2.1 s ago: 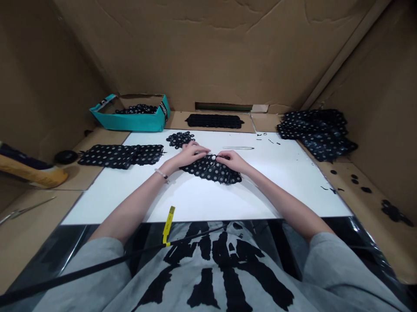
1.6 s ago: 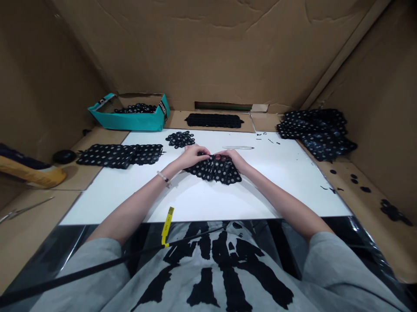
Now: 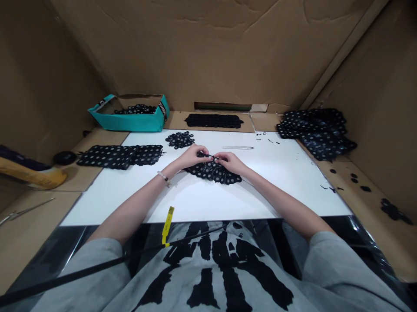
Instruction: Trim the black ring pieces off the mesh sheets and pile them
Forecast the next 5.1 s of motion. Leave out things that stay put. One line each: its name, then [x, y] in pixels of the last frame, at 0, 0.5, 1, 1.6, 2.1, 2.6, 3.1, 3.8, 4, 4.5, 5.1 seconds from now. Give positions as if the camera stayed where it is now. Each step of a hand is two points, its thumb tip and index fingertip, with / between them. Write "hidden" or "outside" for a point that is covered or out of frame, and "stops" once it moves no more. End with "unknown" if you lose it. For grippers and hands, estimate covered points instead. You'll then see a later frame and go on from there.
left hand: [211, 160]/[208, 158] [209, 160]/[206, 157] [205, 155]/[208, 156] [196, 145]/[195, 139] [205, 157]/[204, 155] unknown
right hand: [217, 161]/[211, 160] [217, 161]/[211, 161] [212, 160]/[212, 163] [211, 162]/[213, 164] [211, 163]/[212, 164] [212, 165]/[215, 166] [215, 164]/[215, 165] [212, 164]/[221, 169] [212, 164]/[220, 169] [213, 164]/[220, 169] [213, 164]/[215, 168]

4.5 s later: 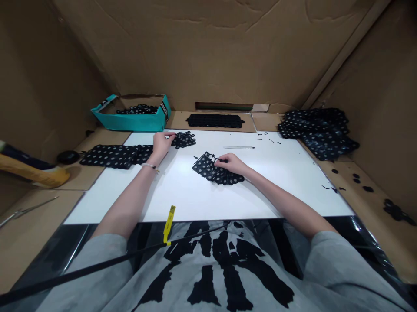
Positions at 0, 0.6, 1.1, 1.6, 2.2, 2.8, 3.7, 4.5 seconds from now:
left hand: [177, 133]/[176, 135] [205, 156]/[206, 154] [177, 129]/[178, 130] [189, 139]/[189, 137] [201, 156]/[203, 150] [176, 133]/[175, 134] [209, 161]/[209, 154] [206, 158]/[209, 159]

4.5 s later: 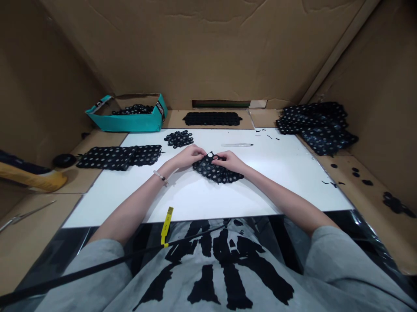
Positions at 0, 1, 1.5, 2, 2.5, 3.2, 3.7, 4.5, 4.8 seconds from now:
left hand: [204, 157]/[207, 158] [183, 136]/[183, 135] [209, 159]/[208, 157] [174, 134]/[174, 131] [213, 162]/[211, 158] [178, 135]/[179, 132] [212, 155]/[209, 152] [212, 155]/[211, 156] [201, 145]/[202, 147]

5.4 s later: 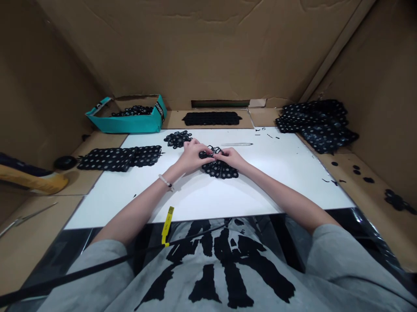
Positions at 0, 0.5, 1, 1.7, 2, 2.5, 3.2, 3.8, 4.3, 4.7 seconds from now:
black ring mesh sheet: [218, 166] [214, 164] [214, 164] [213, 162] [214, 163] [218, 165] [213, 162] [215, 158] [209, 157] [209, 157]
left hand: [211, 155]/[209, 152] [190, 138]/[191, 140] [192, 139]/[193, 135] [195, 138]/[195, 142] [173, 133]/[173, 134] [215, 158]/[215, 155] [176, 134]/[172, 131] [212, 155]/[212, 149] [193, 140]/[196, 143] [184, 137]/[183, 135]

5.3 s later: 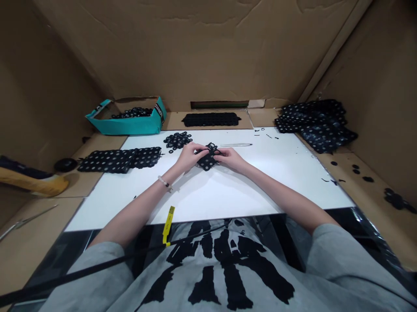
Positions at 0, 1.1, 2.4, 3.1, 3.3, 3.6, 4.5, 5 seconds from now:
left hand: [209, 152]/[209, 151] [211, 155]/[209, 155] [214, 155]/[213, 153] [213, 156]/[214, 152] [204, 147]/[204, 141] [175, 134]/[173, 130] [198, 142]/[199, 143] [196, 144]/[196, 143]
right hand: [212, 158]/[211, 157] [212, 156]/[215, 160] [213, 152]/[214, 157] [212, 153]/[215, 158] [212, 154]/[216, 159] [211, 158]/[217, 160] [213, 157]/[219, 153] [213, 159]/[217, 153]

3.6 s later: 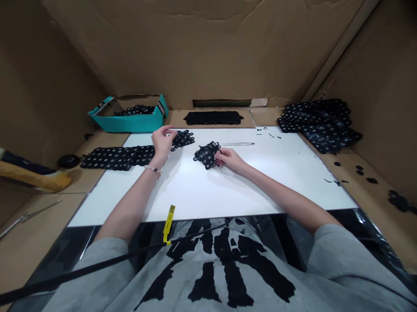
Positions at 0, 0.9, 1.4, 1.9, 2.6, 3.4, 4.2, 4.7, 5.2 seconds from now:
black ring mesh sheet: [208, 155] [209, 152] [210, 152] stops
left hand: [177, 132]/[175, 127] [200, 141]/[201, 141] [198, 142]/[198, 141] [216, 159]/[214, 155] [180, 135]/[182, 134] [208, 150]/[209, 150] [214, 156]/[212, 153] [208, 148]/[210, 148] [180, 136]/[181, 132]
right hand: [213, 156]/[218, 159] [215, 156]/[221, 151] [215, 158]/[218, 152] [215, 160]/[218, 153] [216, 158]/[222, 152] [219, 158]/[220, 151] [219, 158]/[216, 147] [221, 159]/[218, 148] [220, 153]/[219, 151]

